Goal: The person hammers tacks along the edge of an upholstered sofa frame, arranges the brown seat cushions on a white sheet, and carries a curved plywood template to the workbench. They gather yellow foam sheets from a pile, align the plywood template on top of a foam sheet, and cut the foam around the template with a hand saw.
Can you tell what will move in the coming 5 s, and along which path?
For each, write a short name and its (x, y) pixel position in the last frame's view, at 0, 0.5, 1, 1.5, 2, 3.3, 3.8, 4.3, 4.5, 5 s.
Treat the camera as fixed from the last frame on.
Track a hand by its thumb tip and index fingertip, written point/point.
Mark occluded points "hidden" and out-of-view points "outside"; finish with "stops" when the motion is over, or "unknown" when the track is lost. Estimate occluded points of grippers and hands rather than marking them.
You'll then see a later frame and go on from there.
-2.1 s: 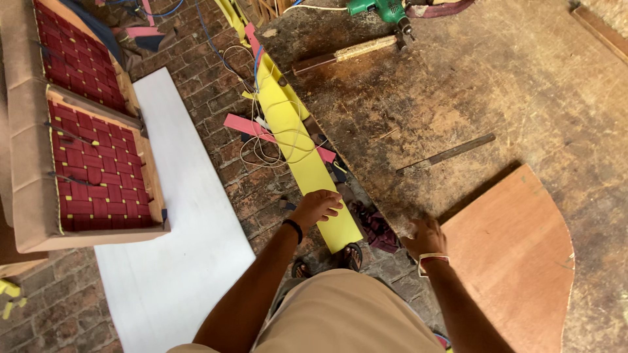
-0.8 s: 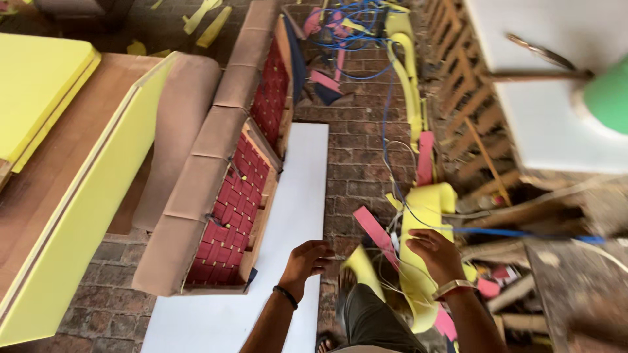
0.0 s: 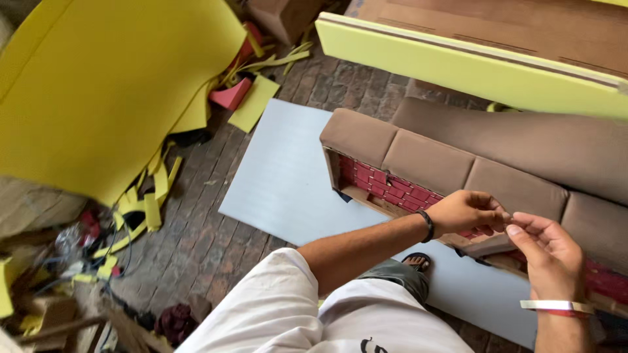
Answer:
left hand: (503, 217)/(503, 220) outside outside outside unknown
right hand: (512, 229)/(516, 217) outside outside unknown

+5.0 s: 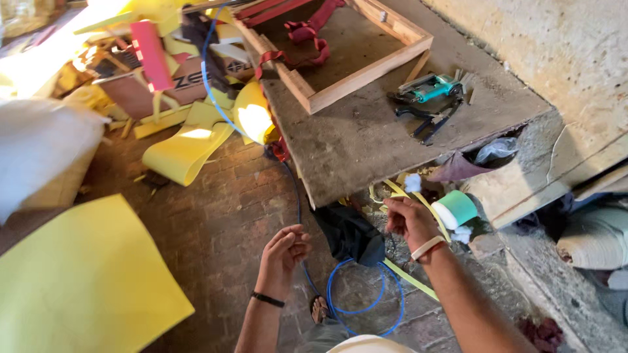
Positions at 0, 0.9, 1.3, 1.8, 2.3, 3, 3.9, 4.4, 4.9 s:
black-handled pincers: (437, 120) (437, 120) (445, 123) (482, 75) (256, 61) (159, 69) outside outside outside
large notched yellow foam sheet: hidden hidden hidden hidden hidden outside outside outside (184, 23)
left hand: (291, 234)/(300, 228) (331, 158)/(338, 157) (342, 151)/(348, 153) (309, 154)/(316, 154) (239, 176)/(247, 174) (135, 177)/(148, 176) (142, 68)/(151, 70) (167, 37)/(173, 39) (182, 45)/(191, 53)
right hand: (388, 199)/(388, 205) (423, 150)/(457, 153) (440, 153)/(448, 154) (472, 117)/(478, 113) (297, 126)/(306, 125) (220, 109)/(222, 113) outside outside outside/(179, 0)

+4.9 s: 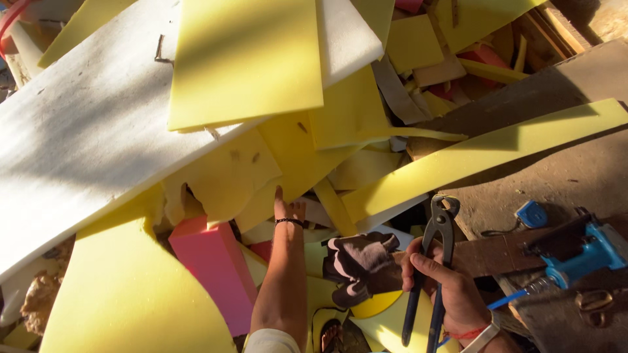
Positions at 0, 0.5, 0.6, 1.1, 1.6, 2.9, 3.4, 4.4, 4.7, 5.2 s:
black-handled pincers: (434, 260) (447, 242) (456, 242) outside outside (528, 184) (519, 200) outside outside outside
large notched yellow foam sheet: (294, 157) (307, 104) (310, 66) outside outside (615, 194) (615, 194) (615, 194) (615, 194) outside
rectangular yellow foam sheet: hidden hidden hidden hidden (402, 59) (402, 59) (384, 78) outside outside outside
left hand: (277, 188)/(286, 189) (288, 104)/(297, 104) (289, 67)/(300, 68) (544, 151)/(535, 144) outside (384, 118)/(381, 118) (377, 110)/(357, 129) outside (541, 249)/(509, 212) (590, 276)/(583, 271)
right hand: (417, 256)/(410, 253) (434, 227)/(418, 224) (442, 227)/(424, 224) outside outside (520, 169)/(506, 172) (519, 178)/(511, 196) (623, 296)/(612, 295) outside outside

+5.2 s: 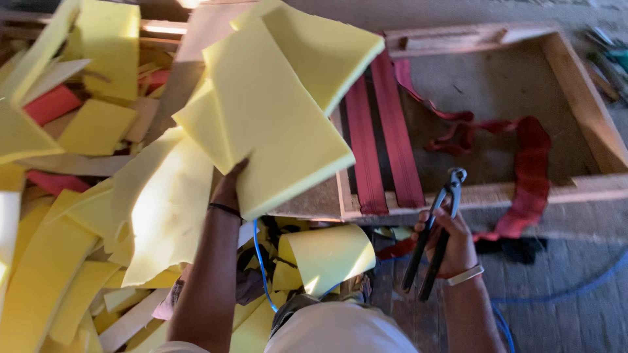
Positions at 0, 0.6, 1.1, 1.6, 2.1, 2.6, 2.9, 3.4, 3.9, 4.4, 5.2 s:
black-handled pincers: (437, 227) outside outside outside outside outside outside outside outside outside hidden
large notched yellow foam sheet: (314, 64) (367, 99) outside outside outside outside outside outside outside outside hidden
rectangular yellow foam sheet: (275, 118) (603, 295) hidden hidden outside outside outside outside outside outside hidden
left hand: (247, 159)/(255, 154) (475, 274)/(474, 221) outside outside outside outside outside outside outside outside unknown
right hand: (439, 214)/(440, 209) outside outside outside outside outside outside outside outside outside unknown

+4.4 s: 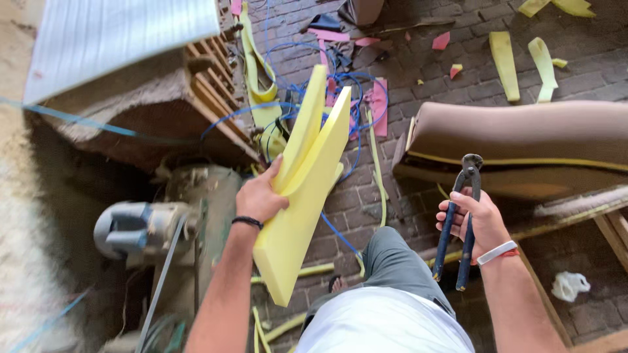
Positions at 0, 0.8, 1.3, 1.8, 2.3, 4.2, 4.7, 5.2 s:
black-handled pincers: (459, 218) outside outside outside outside outside outside outside
large notched yellow foam sheet: (304, 123) outside outside outside outside hidden outside outside
rectangular yellow foam sheet: (304, 201) outside outside outside outside hidden outside outside
left hand: (284, 204)/(281, 154) outside outside outside outside unknown
right hand: (456, 193)/(458, 193) outside outside outside outside outside outside outside

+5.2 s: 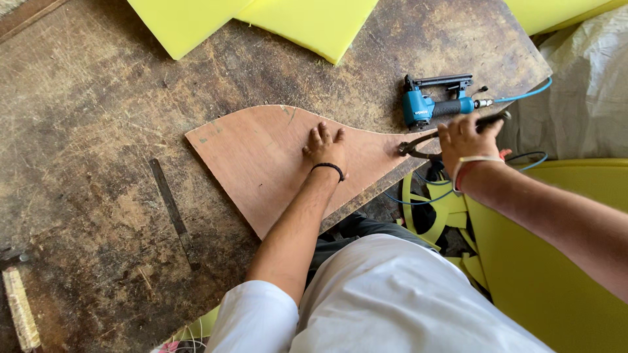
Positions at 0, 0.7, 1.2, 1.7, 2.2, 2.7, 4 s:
black-handled pincers: (442, 137) (441, 130) (437, 184) (323, 205) (252, 145) (241, 151) (296, 98)
left hand: (344, 177)/(341, 126) (340, 153)/(346, 123) (336, 170)/(343, 134) (263, 205)/(284, 197) (253, 240)/(253, 237) (281, 228)/(266, 209) (235, 246)/(247, 250)
right hand: (455, 155)/(443, 121) (454, 138)/(462, 130) (443, 218)/(434, 201) (348, 203)/(320, 181) (269, 140)/(239, 132) (256, 149)/(255, 141) (319, 119)/(316, 104)

